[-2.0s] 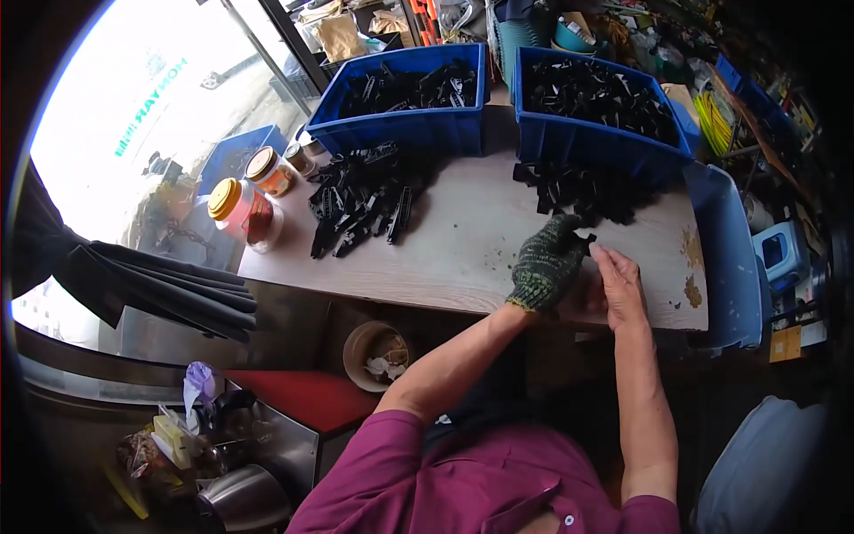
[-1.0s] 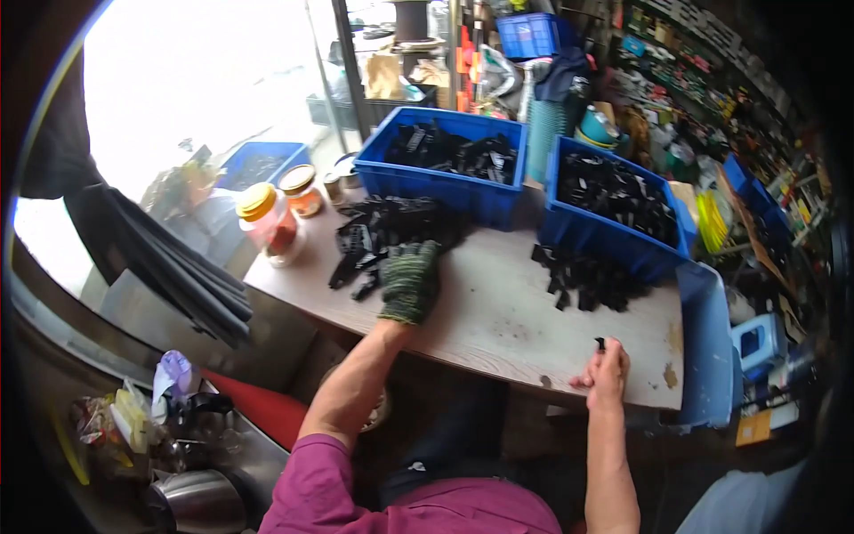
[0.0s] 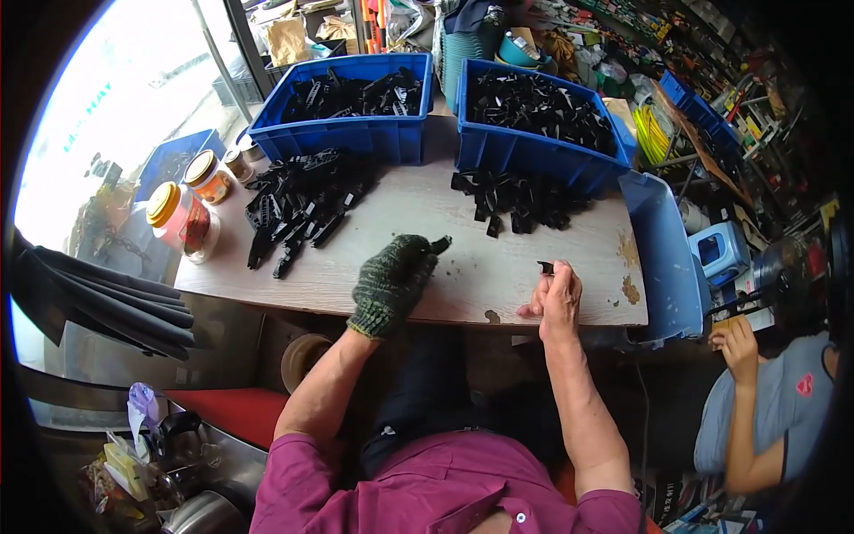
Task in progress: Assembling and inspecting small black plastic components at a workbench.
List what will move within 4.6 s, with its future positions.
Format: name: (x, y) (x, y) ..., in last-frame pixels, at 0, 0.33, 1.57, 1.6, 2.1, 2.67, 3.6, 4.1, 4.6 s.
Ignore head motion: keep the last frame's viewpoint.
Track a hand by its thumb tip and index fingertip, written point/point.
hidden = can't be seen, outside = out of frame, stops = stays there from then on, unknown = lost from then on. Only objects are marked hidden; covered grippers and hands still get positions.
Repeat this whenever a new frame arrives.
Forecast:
small black plastic clip: (546, 267) (549, 272) (553, 268) (554, 266) (580, 239) stops
long black plastic piece: (436, 247) (537, 288) (538, 266) (540, 264) (569, 239) stops
small black plastic clip: hidden hidden hidden hidden (526, 246) (524, 257) (525, 264) stops
long black plastic piece: (328, 228) (328, 228) (328, 228) (328, 228) (328, 228) (328, 228) (361, 230) (375, 234) (425, 234)
left hand: (431, 258)/(429, 254) (521, 288)/(521, 280) (493, 240)/(492, 230) (491, 242)/(491, 232) (523, 253)/(524, 253) (519, 264)/(515, 239) (350, 237)/(341, 231) (364, 246)/(379, 235) (438, 258)/(433, 237)
right hand: (560, 259)/(547, 277) (568, 263)/(547, 273) (564, 259)/(556, 276) (565, 256)/(557, 273) (536, 251)/(535, 244) (531, 254)/(526, 255) (536, 250)/(533, 271) stops

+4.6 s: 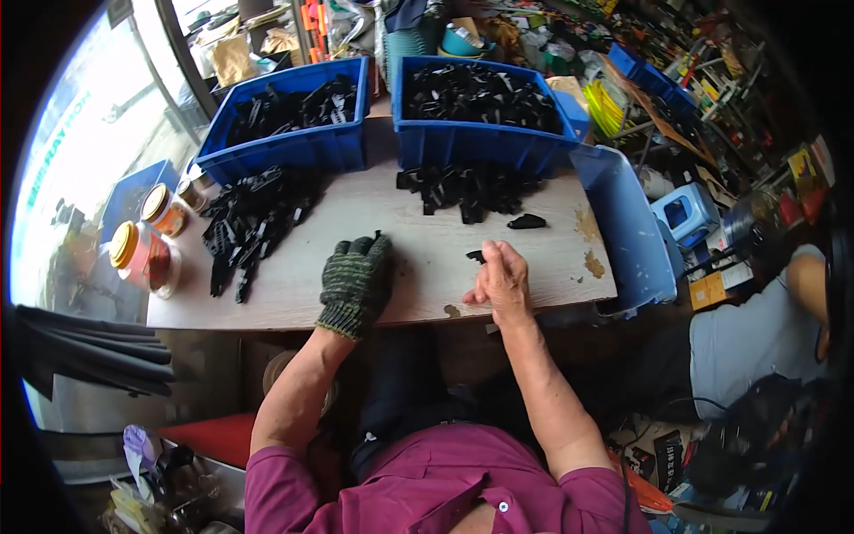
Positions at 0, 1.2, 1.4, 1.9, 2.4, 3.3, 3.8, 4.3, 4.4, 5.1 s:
small black plastic clip: (535, 222) (535, 222) (535, 222) (535, 222) (535, 222) (621, 230) hidden hidden hidden hidden
long black plastic piece: (523, 223) (523, 223) (523, 223) (523, 223) (523, 223) (611, 233) hidden hidden hidden hidden
small black plastic clip: (475, 255) (484, 258) (479, 258) (491, 265) (538, 238) (621, 238) hidden hidden hidden hidden
long black plastic piece: (375, 239) (473, 269) (467, 266) (485, 265) (531, 249) (611, 239) hidden hidden hidden hidden
pile of long black plastic pieces: (259, 218) (259, 218) (259, 218) (259, 218) (259, 218) (259, 218) (259, 218) (253, 217) (257, 216) (286, 206)
left hand: (391, 261)/(384, 240) (461, 274)/(460, 264) (457, 266)/(458, 259) (480, 265)/(479, 242) (485, 274)/(481, 250) (489, 281)/(489, 261) (494, 284)/(492, 262) (258, 284)/(230, 263) (275, 281)/(246, 256) (329, 255)/(307, 228)
right hand: (486, 241)/(486, 263) (498, 239)/(492, 265) (492, 243)/(491, 268) (499, 247)/(499, 267) (543, 219)/(544, 212) (627, 222)/(630, 220) (591, 240)/(588, 246) (566, 244)/(565, 250) (566, 246)/(564, 251) (559, 250)/(558, 255)

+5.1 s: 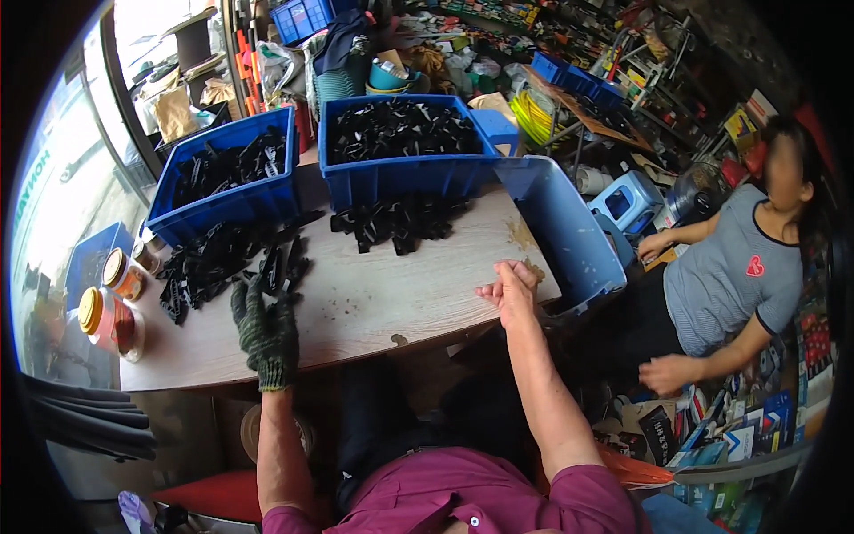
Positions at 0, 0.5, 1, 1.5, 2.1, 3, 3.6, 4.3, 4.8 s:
left hand: (279, 302)/(255, 279) (263, 326)/(249, 309) (261, 330)/(252, 314) (256, 329)/(250, 314) (278, 313)/(265, 313) outside outside outside (393, 387)/(359, 367)
right hand: (498, 262)/(498, 267) (493, 262)/(491, 267) (472, 250)/(470, 253) (489, 260)/(486, 262) (504, 240)/(493, 245) (510, 232)/(515, 254) (499, 253)/(495, 251) (496, 253)/(492, 253) (406, 368)/(399, 377)

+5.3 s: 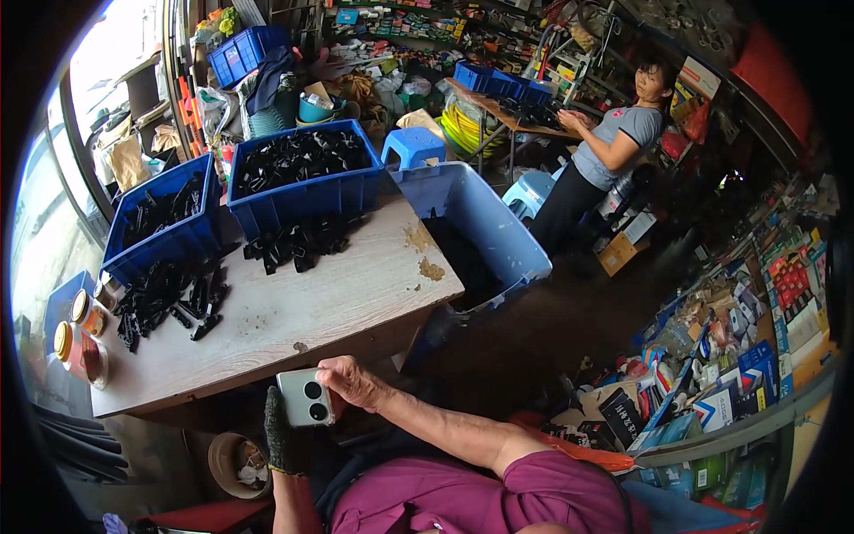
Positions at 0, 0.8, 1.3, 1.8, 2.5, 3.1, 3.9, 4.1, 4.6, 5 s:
white flip smartphone: (306, 398) (295, 405) (298, 403) (312, 400) (329, 420) (324, 415) (270, 504) outside outside outside
left hand: (267, 394)/(291, 382) (289, 404)/(287, 389) (295, 407)/(291, 390) (302, 419)/(301, 396) (302, 438)/(331, 428) (295, 432)/(330, 422) (268, 511)/(262, 499) outside outside outside
right hand: (316, 372)/(334, 384) (299, 401)/(299, 392) (313, 426)/(301, 398) (328, 373)/(326, 370) (305, 354)/(323, 377) (310, 354)/(318, 375) (309, 384)/(313, 389) (295, 388)/(301, 395) (288, 395)/(292, 397) (284, 379)/(293, 387)

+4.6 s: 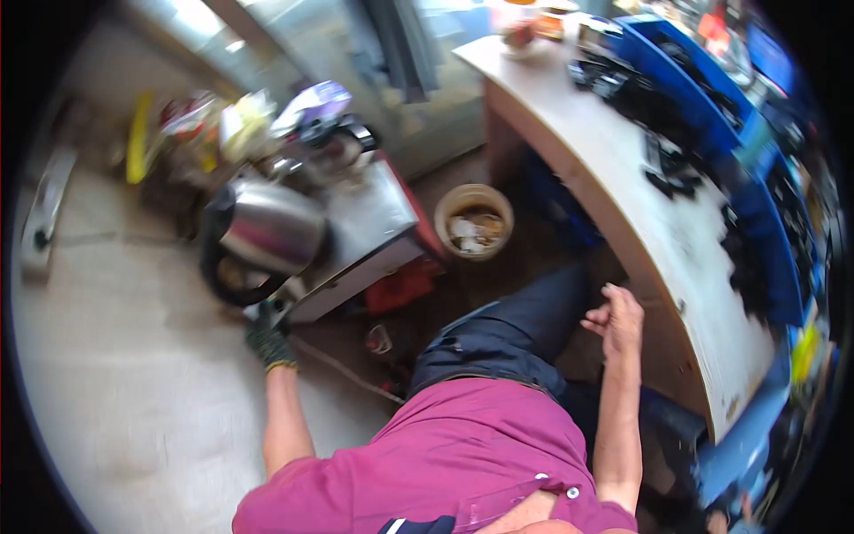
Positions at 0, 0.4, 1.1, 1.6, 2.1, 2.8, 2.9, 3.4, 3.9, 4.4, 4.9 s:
small black plastic clip: hidden hidden hidden hidden hidden (715, 293) (717, 299) (715, 292) (717, 298) (721, 304) (718, 310)
long black plastic piece: (660, 184) (660, 184) (660, 184) (660, 184) (660, 184) (660, 184) (660, 184) (660, 184) (660, 184) (697, 241) (718, 306)
left hand: (267, 300)/(266, 304) (253, 295)/(246, 296) (293, 300)/(289, 292) (594, 271)/(601, 258) (717, 243)/(718, 237) (724, 280)/(716, 284) (721, 288)/(715, 291) (708, 302)/(707, 289) (658, 216)/(657, 204) (680, 242)/(682, 235) (707, 297)/(705, 297)
right hand: (610, 286)/(605, 289) (632, 284)/(622, 292) (733, 282)/(726, 291) (730, 287)/(723, 297) (729, 295)/(722, 301) (721, 290)/(713, 286) (723, 295)/(715, 289) (721, 293)/(711, 290) (729, 299)/(715, 307) (733, 305)/(718, 315) (730, 311)/(715, 317)

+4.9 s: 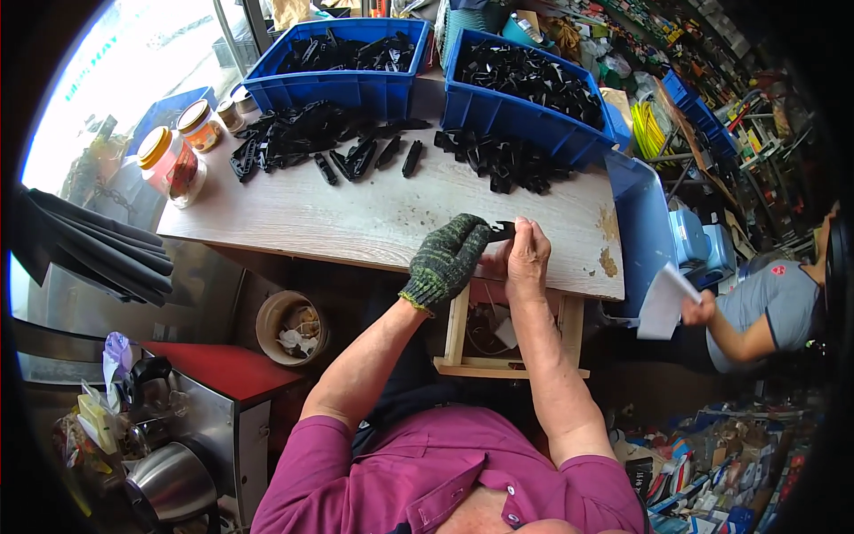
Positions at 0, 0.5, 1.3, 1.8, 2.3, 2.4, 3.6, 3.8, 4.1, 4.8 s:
long black plastic piece: (412, 158) (412, 158) (439, 190) (445, 191) (447, 190) (436, 194) (466, 204) (509, 241) (511, 236) (623, 224)
small black plastic clip: hidden hidden hidden (554, 174) (548, 191) (537, 199) (518, 225) (526, 225) (525, 231) (633, 231)
left hand: (481, 234)/(483, 231) (494, 233)/(494, 220) (430, 200)/(444, 187) (435, 204)/(449, 189) (454, 209)/(455, 196) (470, 216)/(470, 201) (460, 215)/(462, 205) (496, 243)/(496, 231) (502, 233)/(503, 225) (512, 275)/(508, 242)
right hand: (518, 216)/(509, 234) (512, 221)/(510, 240) (594, 190)/(593, 194) (561, 161)/(563, 170) (561, 189)/(559, 195) (548, 197)/(546, 203) (533, 216)/(525, 235) (540, 217)/(532, 237) (540, 221)/(528, 240) (647, 225)/(634, 230)

